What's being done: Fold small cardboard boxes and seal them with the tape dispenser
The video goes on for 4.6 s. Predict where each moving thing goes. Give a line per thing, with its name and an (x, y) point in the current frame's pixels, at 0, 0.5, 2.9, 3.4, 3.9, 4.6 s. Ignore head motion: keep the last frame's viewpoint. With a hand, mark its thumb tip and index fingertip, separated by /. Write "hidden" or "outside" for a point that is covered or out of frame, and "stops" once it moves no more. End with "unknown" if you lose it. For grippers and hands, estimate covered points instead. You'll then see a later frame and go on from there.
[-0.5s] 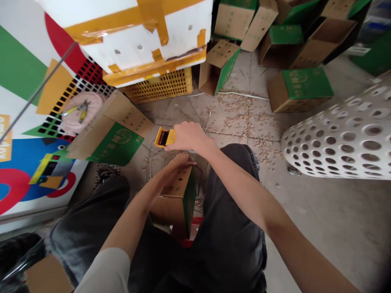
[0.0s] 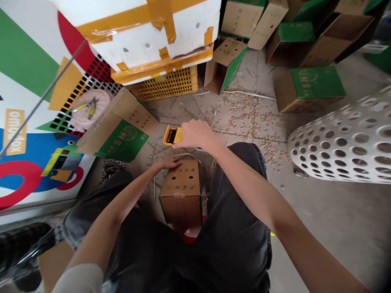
yellow tape dispenser: (177, 137) (177, 136) (176, 173) (175, 167) (182, 133) (182, 134)
small brown and green cardboard box: (182, 194) hidden (175, 200) (178, 194) (180, 189) (180, 186)
right hand: (174, 146)/(184, 132) (171, 147)/(184, 133) (160, 176)/(174, 169) (161, 169)/(175, 163) (166, 130)/(185, 130) (166, 132)/(185, 130)

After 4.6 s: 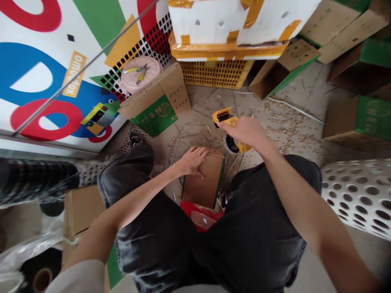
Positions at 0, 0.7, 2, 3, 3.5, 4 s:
small brown and green cardboard box: (202, 179) (203, 177) (202, 174) (203, 164) (202, 164) (205, 160)
left hand: (204, 178)/(210, 153) (210, 159)/(209, 152) (207, 167)/(211, 149) (206, 174)/(207, 149) (200, 190)/(210, 174) (204, 184)/(205, 160)
right hand: (219, 123)/(233, 127) (218, 125)/(233, 128) (216, 128)/(233, 128) (215, 130)/(231, 129) stops

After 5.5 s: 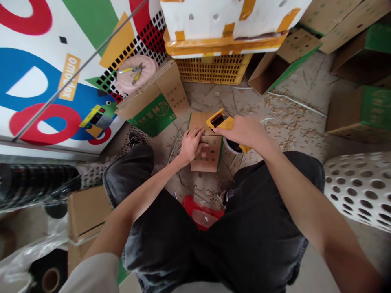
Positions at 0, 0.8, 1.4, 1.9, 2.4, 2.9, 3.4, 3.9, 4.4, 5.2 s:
left hand: (205, 142)/(207, 129) (200, 133)/(205, 125) (204, 139)/(207, 125) (202, 134)/(207, 125) (203, 136)/(207, 124) (202, 133)/(206, 125) (205, 142)/(207, 125) (201, 133)/(207, 125) (205, 142)/(207, 125) (202, 135)/(207, 125)

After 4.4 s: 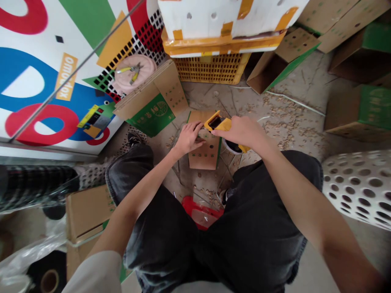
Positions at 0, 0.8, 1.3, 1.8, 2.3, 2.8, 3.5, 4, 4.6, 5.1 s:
yellow tape dispenser: (225, 129) (226, 130) (225, 130) (225, 129) (225, 130) (225, 129) (229, 131) (211, 129) (128, 111) (124, 116)
small brown and green cardboard box: (204, 142) (204, 141) (204, 142) (204, 142) (203, 142) (203, 142) (206, 151) (200, 169) (204, 162) (202, 170)
left hand: (204, 141)/(206, 124) (201, 135)/(206, 124) (209, 136)/(205, 129) (204, 136)/(205, 127) (201, 136)/(205, 128) (204, 130)/(205, 131) (205, 173)/(209, 156) (212, 137)/(210, 134) (132, 118)/(125, 121) (125, 119)/(117, 120)
right hand: (211, 132)/(228, 128) (211, 132)/(228, 128) (211, 132)/(229, 128) (212, 132)/(228, 128) (212, 132)/(228, 128) (213, 132)/(229, 128) (215, 131)/(233, 128) (203, 111)/(206, 126) (201, 142)/(206, 139) (202, 144)/(203, 143)

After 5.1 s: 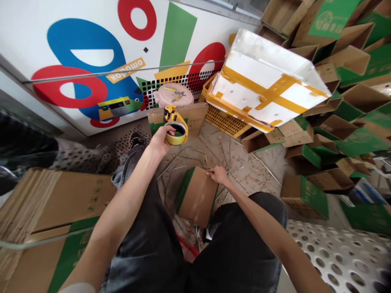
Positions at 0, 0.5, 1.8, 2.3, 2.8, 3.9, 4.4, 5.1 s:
yellow tape dispenser: (176, 127) (179, 132) (182, 142) (184, 143) (186, 145) (186, 146) stops
small brown and green cardboard box: (197, 196) (195, 207) (195, 204) (195, 207) (194, 207) hidden hidden (193, 208)
left hand: (175, 130)/(168, 127) (177, 133)/(172, 129) (184, 137)/(181, 133) (187, 137)/(184, 135) (189, 140)/(185, 139) (189, 142)/(186, 141) (191, 143)/(186, 142) (191, 145)/(188, 144)
right hand: (207, 173)/(207, 171) (201, 190)/(197, 186) (204, 186)/(200, 188) (204, 200)/(194, 187) (199, 187)/(192, 185) unknown

